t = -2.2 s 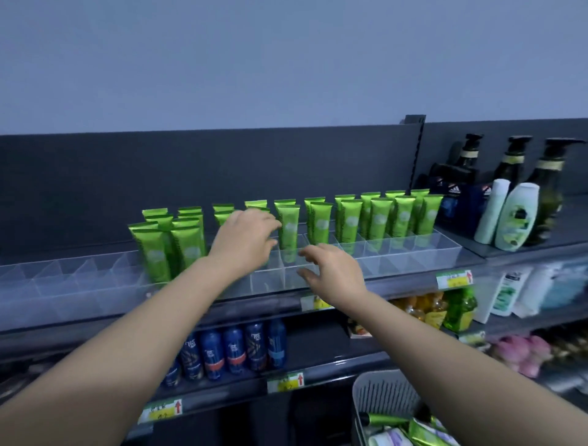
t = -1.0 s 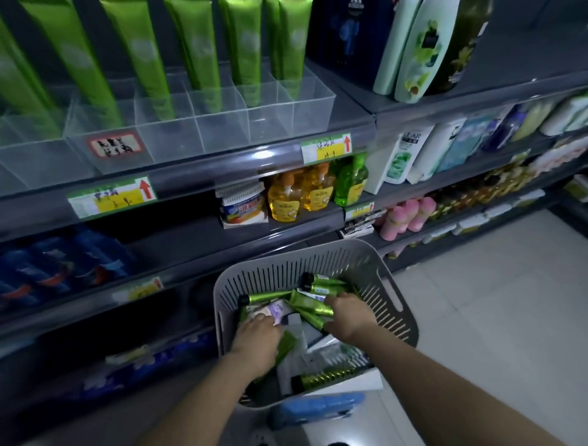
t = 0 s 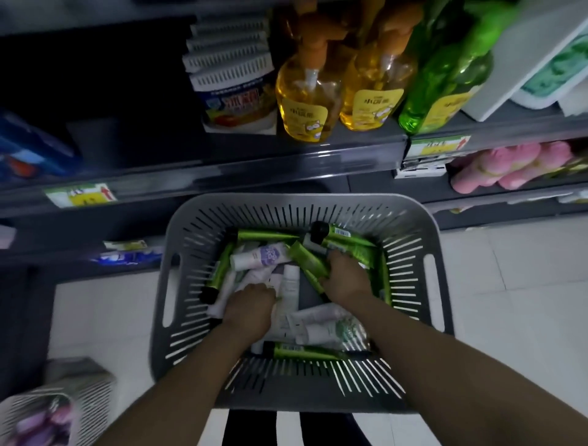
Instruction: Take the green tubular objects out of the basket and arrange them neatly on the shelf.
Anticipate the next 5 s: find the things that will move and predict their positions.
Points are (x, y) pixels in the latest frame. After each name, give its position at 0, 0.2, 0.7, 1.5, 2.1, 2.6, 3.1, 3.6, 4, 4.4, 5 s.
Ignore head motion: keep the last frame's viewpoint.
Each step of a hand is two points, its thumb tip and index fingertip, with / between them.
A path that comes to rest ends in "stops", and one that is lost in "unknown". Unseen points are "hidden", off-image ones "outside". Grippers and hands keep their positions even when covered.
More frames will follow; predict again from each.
green tube with black cap: (267, 288) (264, 286) (173, 285) hidden hidden hidden hidden hidden hidden hidden hidden
green tube with black cap: (311, 261) (300, 256) (226, 257) hidden hidden hidden hidden hidden hidden hidden hidden
left hand: (266, 312)/(268, 305) (263, 290)/(269, 274) (153, 248)/(152, 248) unknown
right hand: (318, 277)/(328, 257) (305, 278)/(305, 252) (201, 237)/(207, 237) unknown

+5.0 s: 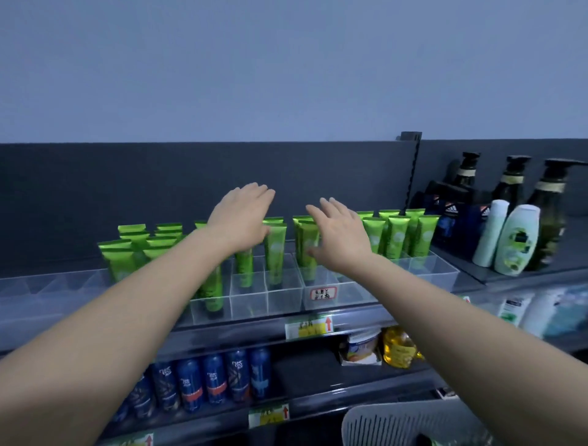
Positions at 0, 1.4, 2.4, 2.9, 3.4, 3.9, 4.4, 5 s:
green tube with black cap: hidden outside outside outside (424, 445) (376, 363) (308, 271) (254, 251)
green tube with black cap: hidden outside outside outside outside (419, 389) (346, 300) (277, 255)
left hand: (273, 225)/(269, 194) outside/(431, 435) outside outside outside/(416, 443) (360, 343)/(361, 326) (292, 245)/(285, 237) (249, 227)/(248, 221)
right hand: (303, 244)/(308, 201) outside/(482, 442) outside outside (449, 435)/(451, 433) (394, 353)/(396, 348) (329, 268)/(336, 264) (275, 226)/(277, 222)

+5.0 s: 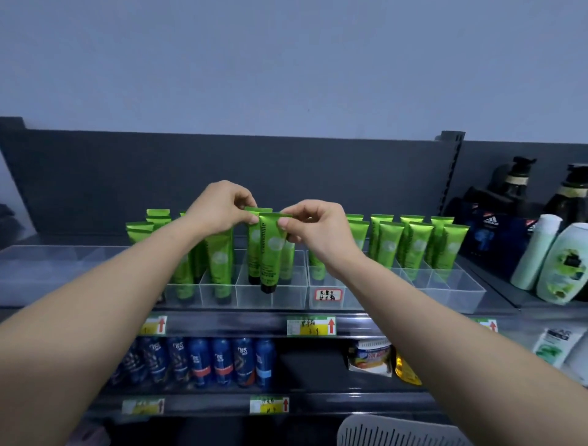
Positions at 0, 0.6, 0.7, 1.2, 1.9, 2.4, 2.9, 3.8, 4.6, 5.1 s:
green tube with black cap: (255, 245) (244, 251) (245, 251) (244, 246) (251, 231) stops
green tube with black cap: (272, 251) (258, 244) (260, 249) (250, 260) (252, 266) stops
left hand: (258, 221)/(257, 215) (249, 224)/(247, 225) (249, 224)/(249, 225) (250, 224)/(250, 224) (249, 225)/(249, 225) (271, 217)/(271, 199) (369, 269)/(375, 222) outside/(477, 408) outside outside
right hand: (278, 222)/(280, 218) (268, 217)/(265, 213) (269, 223)/(267, 219) (258, 237)/(259, 234) (258, 246)/(262, 239) (297, 244)/(303, 224) (388, 285)/(407, 243) outside/(505, 427) outside outside

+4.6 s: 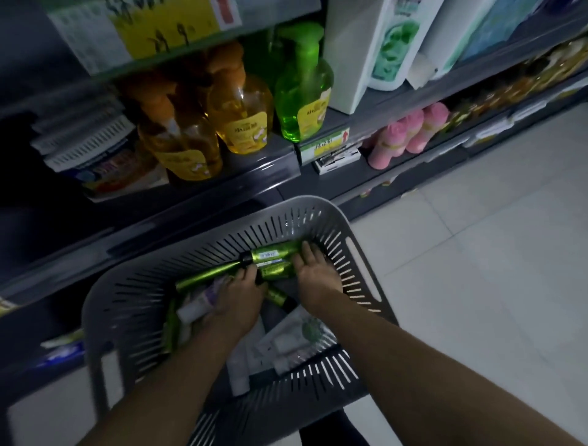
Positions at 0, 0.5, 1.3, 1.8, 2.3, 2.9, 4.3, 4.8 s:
green tube with black cap: (277, 296) (270, 308) (170, 281) outside hidden hidden hidden hidden
green tube with black cap: (277, 270) (280, 276) (232, 282) (0, 395) hidden hidden hidden hidden
left hand: (260, 296)/(261, 282) (244, 331)/(252, 307) (171, 300)/(152, 281) outside unknown
right hand: (304, 284)/(296, 246) (311, 276)/(303, 255) (234, 240)/(228, 223) (63, 311)/(37, 304) unknown

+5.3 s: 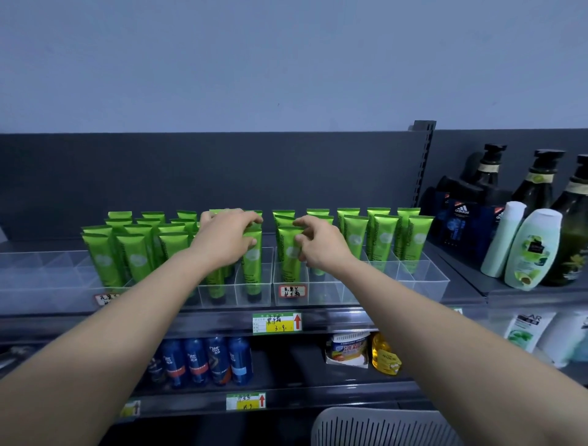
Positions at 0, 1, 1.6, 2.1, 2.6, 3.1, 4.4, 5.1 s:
green tube with black cap: outside outside outside outside outside (357, 367) (330, 250) (325, 257)
green tube with black cap: outside outside outside outside outside (401, 355) (364, 256) (361, 256)
left hand: (257, 236)/(261, 215) outside outside outside (383, 445)/outside (364, 348)/(367, 343) (336, 232)/(335, 217) (325, 235)/(332, 220)
right hand: (298, 234)/(292, 222) outside outside outside outside (399, 345)/(409, 343) (361, 240)/(379, 247) (360, 242)/(373, 247)

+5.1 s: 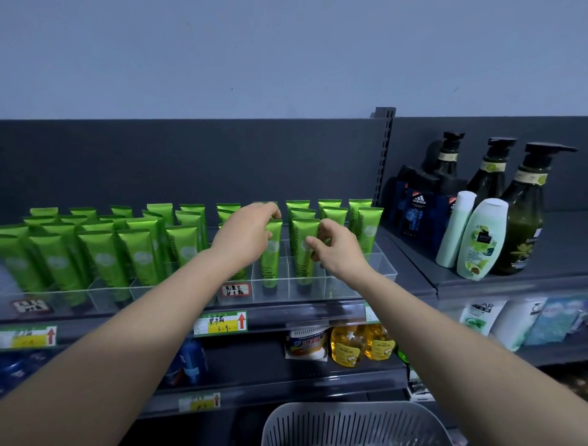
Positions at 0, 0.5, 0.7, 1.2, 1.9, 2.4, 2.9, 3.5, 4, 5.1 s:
green tube with black cap: outside outside outside outside outside outside outside (354, 408) (351, 353) (364, 234)
green tube with black cap: outside outside outside outside outside outside outside (394, 424) (394, 355) (402, 232)
left hand: (268, 230)/(276, 214) (280, 251)/(294, 228) (318, 288)/(328, 263) (337, 436)/(356, 407) outside outside outside (353, 402)/(349, 385) (351, 310)/(366, 293) (363, 203)/(363, 198)
right hand: (306, 237)/(317, 241) (331, 252)/(334, 236) (357, 287)/(359, 270) (403, 428)/(404, 405) outside outside outside (380, 401)/(387, 391) (382, 318)/(389, 314) (391, 202)/(392, 198)

